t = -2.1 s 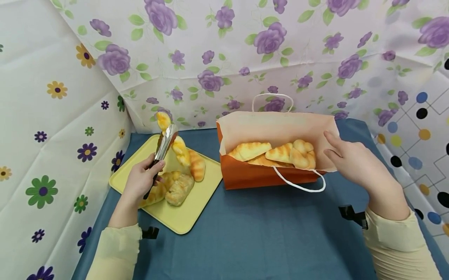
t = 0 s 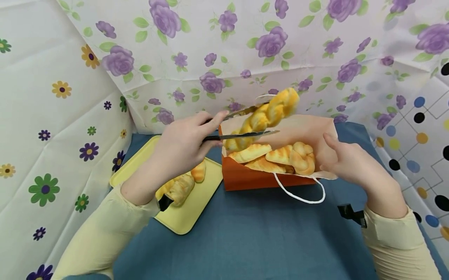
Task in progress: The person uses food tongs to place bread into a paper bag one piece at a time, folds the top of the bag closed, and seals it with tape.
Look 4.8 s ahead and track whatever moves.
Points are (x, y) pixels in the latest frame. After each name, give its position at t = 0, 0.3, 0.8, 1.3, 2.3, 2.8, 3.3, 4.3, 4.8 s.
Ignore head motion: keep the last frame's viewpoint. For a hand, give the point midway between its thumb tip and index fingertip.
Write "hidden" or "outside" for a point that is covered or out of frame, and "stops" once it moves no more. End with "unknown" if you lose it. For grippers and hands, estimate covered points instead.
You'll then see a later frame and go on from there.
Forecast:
metal tongs with black grips: (230, 131) (243, 136) (247, 147) (247, 155) (239, 143) (204, 138) (167, 158) (161, 190) (165, 196)
long thin twisted bread: (262, 119) (274, 129) (268, 148) (272, 168) stops
left hand: (224, 130) (237, 134) (238, 142) (238, 146) (229, 135) (200, 136) (163, 158) (157, 187) (161, 196)

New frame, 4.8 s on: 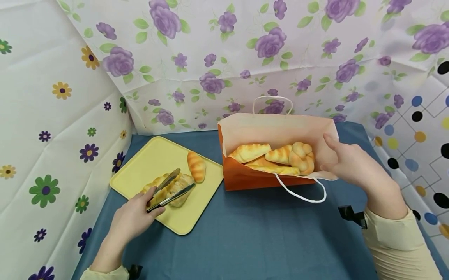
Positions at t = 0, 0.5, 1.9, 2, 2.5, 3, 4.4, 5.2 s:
metal tongs with black grips: (166, 196) (167, 200) (168, 204) (168, 204) (168, 204) (168, 201) (167, 187) (173, 162)
short pale ridged bread roll: (181, 191) (181, 191) (185, 191) (185, 191) (185, 191) (187, 188) (189, 167) (197, 141)
left hand: (162, 196) (164, 200) (163, 204) (163, 204) (165, 203) (165, 201) (164, 186) (169, 162)

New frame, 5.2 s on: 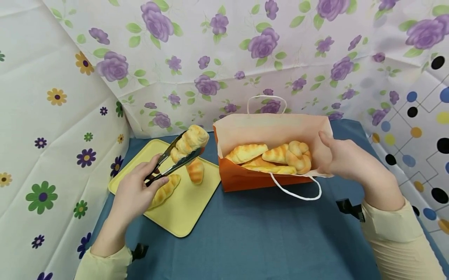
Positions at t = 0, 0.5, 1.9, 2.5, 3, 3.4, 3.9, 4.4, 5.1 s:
metal tongs with black grips: (168, 165) (174, 153) (204, 139) (227, 146) (239, 152) (245, 150) (241, 157) stops
short pale ridged bread roll: (189, 143) (197, 129) (237, 118) (255, 130) (263, 145) (262, 147) (254, 155) (260, 152) (255, 155)
left hand: (165, 165) (169, 152) (202, 137) (220, 142) (229, 146) (234, 146) (229, 154) (236, 150) (235, 150)

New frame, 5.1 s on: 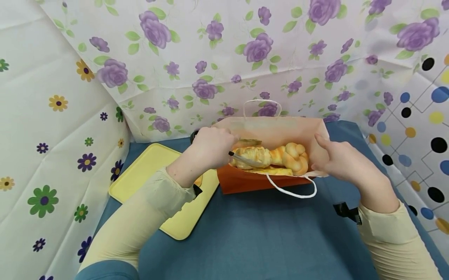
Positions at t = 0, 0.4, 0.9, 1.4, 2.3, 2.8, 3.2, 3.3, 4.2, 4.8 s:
metal tongs with black grips: (240, 156) (241, 148) (234, 138) (202, 145) (160, 184) (150, 195) (141, 199) (139, 200) (133, 208) (132, 208)
left hand: (232, 152) (231, 144) (226, 134) (197, 143) (159, 181) (148, 191) (138, 195) (137, 196) (129, 203) (130, 203)

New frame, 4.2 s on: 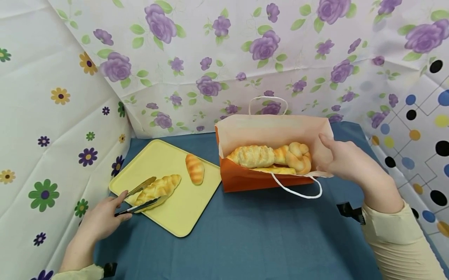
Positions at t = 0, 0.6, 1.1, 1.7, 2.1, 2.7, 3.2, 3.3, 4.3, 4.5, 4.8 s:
metal tongs with black grips: (134, 205) (133, 205) (139, 208) (140, 210) (140, 208) (140, 207) (141, 207) (141, 207) (140, 201) (140, 199) (140, 197)
wide golden braided loaf: (156, 192) (156, 192) (156, 192) (156, 192) (156, 192) (156, 191) (159, 191) (159, 191) (156, 182) (156, 179) (157, 174)
left hand: (131, 200) (131, 200) (133, 205) (137, 207) (137, 205) (137, 205) (138, 204) (138, 203) (137, 197) (137, 195) (138, 192)

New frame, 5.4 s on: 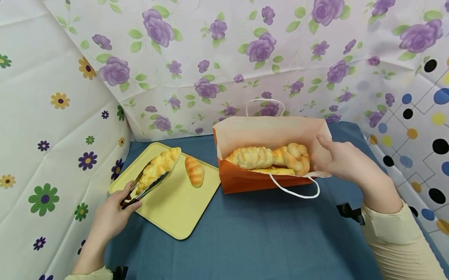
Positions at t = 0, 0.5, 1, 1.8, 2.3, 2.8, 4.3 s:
metal tongs with black grips: (141, 194) (145, 187) (150, 177) (210, 152) (239, 151) (248, 149) (268, 166)
wide golden braided loaf: (158, 169) (162, 161) (171, 150) (244, 129) (269, 137) (269, 138) (287, 161)
left hand: (139, 189) (142, 182) (148, 172) (205, 146) (231, 143) (238, 143) (261, 159)

